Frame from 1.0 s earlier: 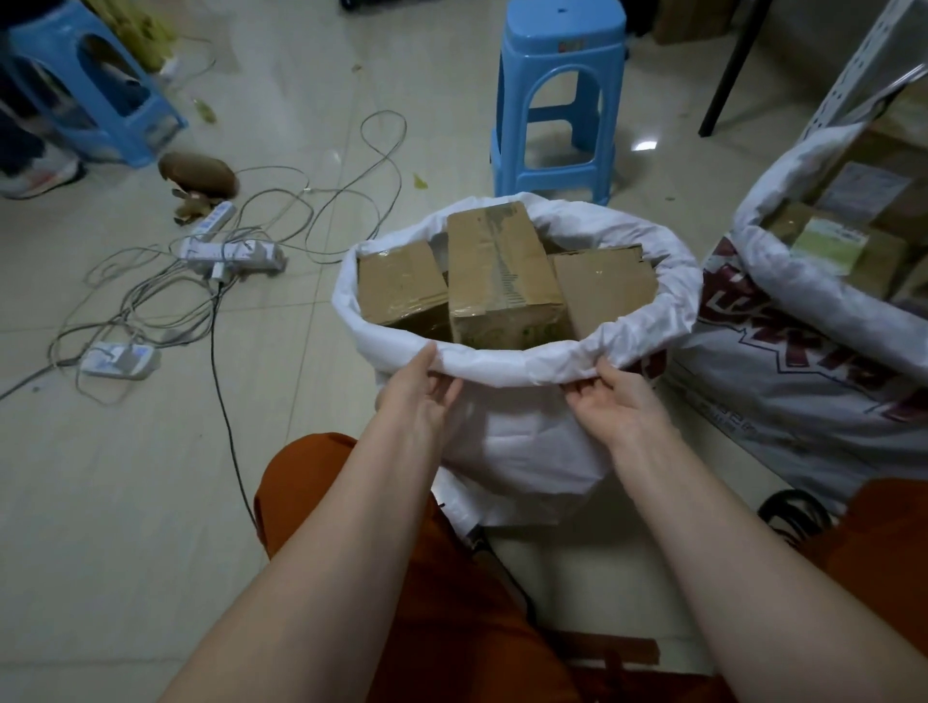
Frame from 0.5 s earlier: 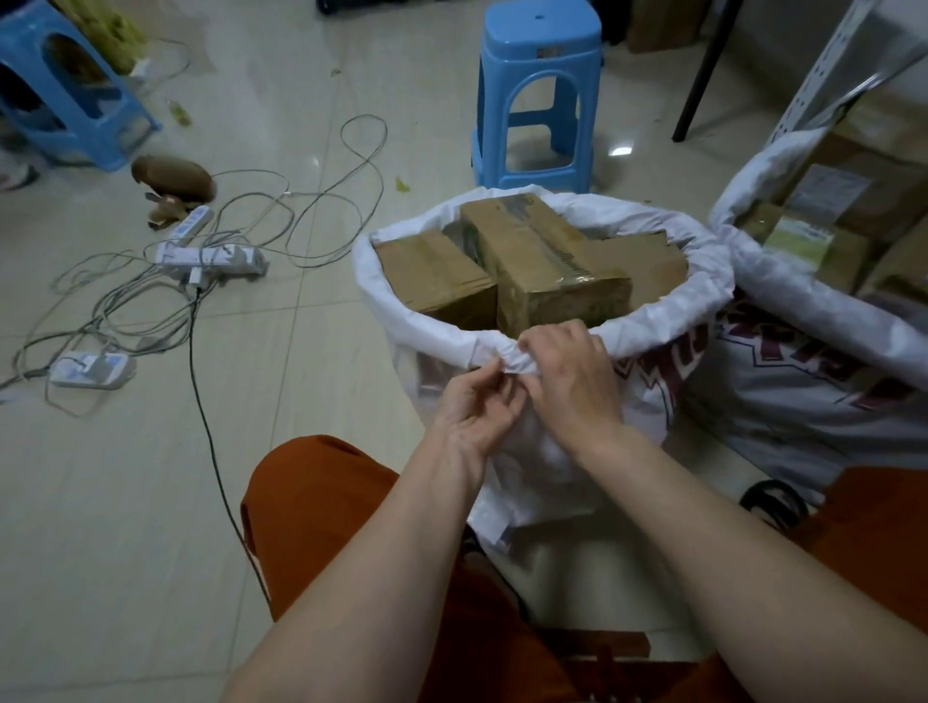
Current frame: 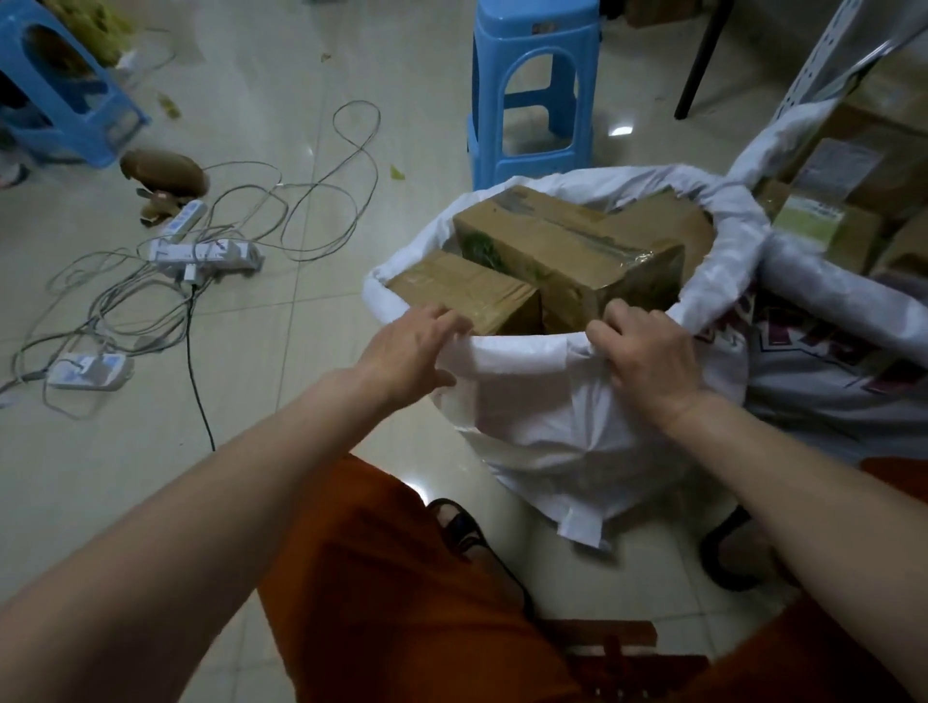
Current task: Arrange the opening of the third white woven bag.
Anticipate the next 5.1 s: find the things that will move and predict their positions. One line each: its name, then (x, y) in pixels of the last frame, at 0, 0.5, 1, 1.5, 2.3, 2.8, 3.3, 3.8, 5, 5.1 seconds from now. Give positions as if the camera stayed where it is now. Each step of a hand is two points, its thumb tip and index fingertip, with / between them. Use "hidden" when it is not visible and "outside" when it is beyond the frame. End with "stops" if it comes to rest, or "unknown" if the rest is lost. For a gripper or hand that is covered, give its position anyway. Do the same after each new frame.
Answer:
white woven bag filled with cardboard boxes: (568, 348) (579, 334) (544, 318) (566, 316) (574, 318) (583, 313) (581, 309) (557, 318) (560, 349) (567, 349)
left hand: (457, 373)/(469, 326) (497, 335)/(498, 341) (489, 354)/(494, 355) (564, 398)/(556, 371) (459, 408)/(466, 397) (443, 385)/(457, 387) (430, 340)/(435, 348) (401, 304)/(398, 323) (471, 232)/(464, 252) (476, 227)/(473, 249)
right hand: (617, 338)/(610, 344) (587, 363)/(577, 340) (573, 331)/(569, 348) (609, 401)/(604, 395) (514, 406)/(505, 381) (531, 395)/(526, 401) (500, 420)/(491, 433) (450, 480)/(463, 472) (509, 208)/(522, 217) (527, 184)/(540, 194)

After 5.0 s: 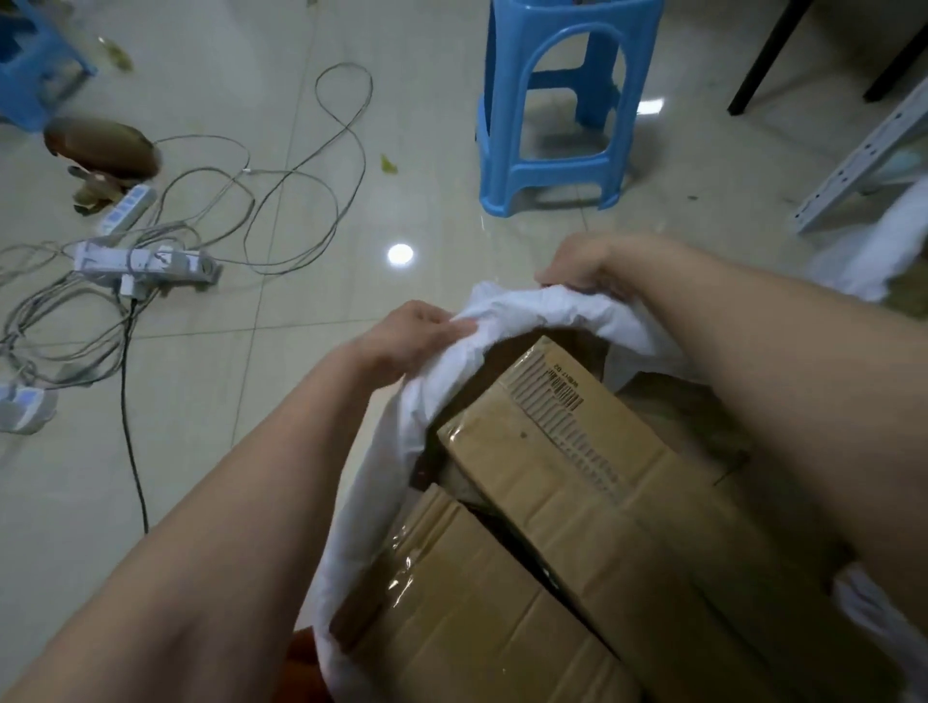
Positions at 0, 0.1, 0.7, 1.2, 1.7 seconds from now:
white woven bag filled with cardboard boxes: (594, 522) (606, 527) (600, 579) (594, 549) (593, 377)
left hand: (474, 328)/(462, 352) (483, 320)/(476, 345) (452, 559)/(340, 517) (505, 588)/(431, 570) (520, 384)/(440, 365)
right hand: (531, 287)/(549, 297) (562, 260)/(579, 270) (817, 493)/(891, 441) (745, 591)/(697, 585) (665, 399)/(651, 408)

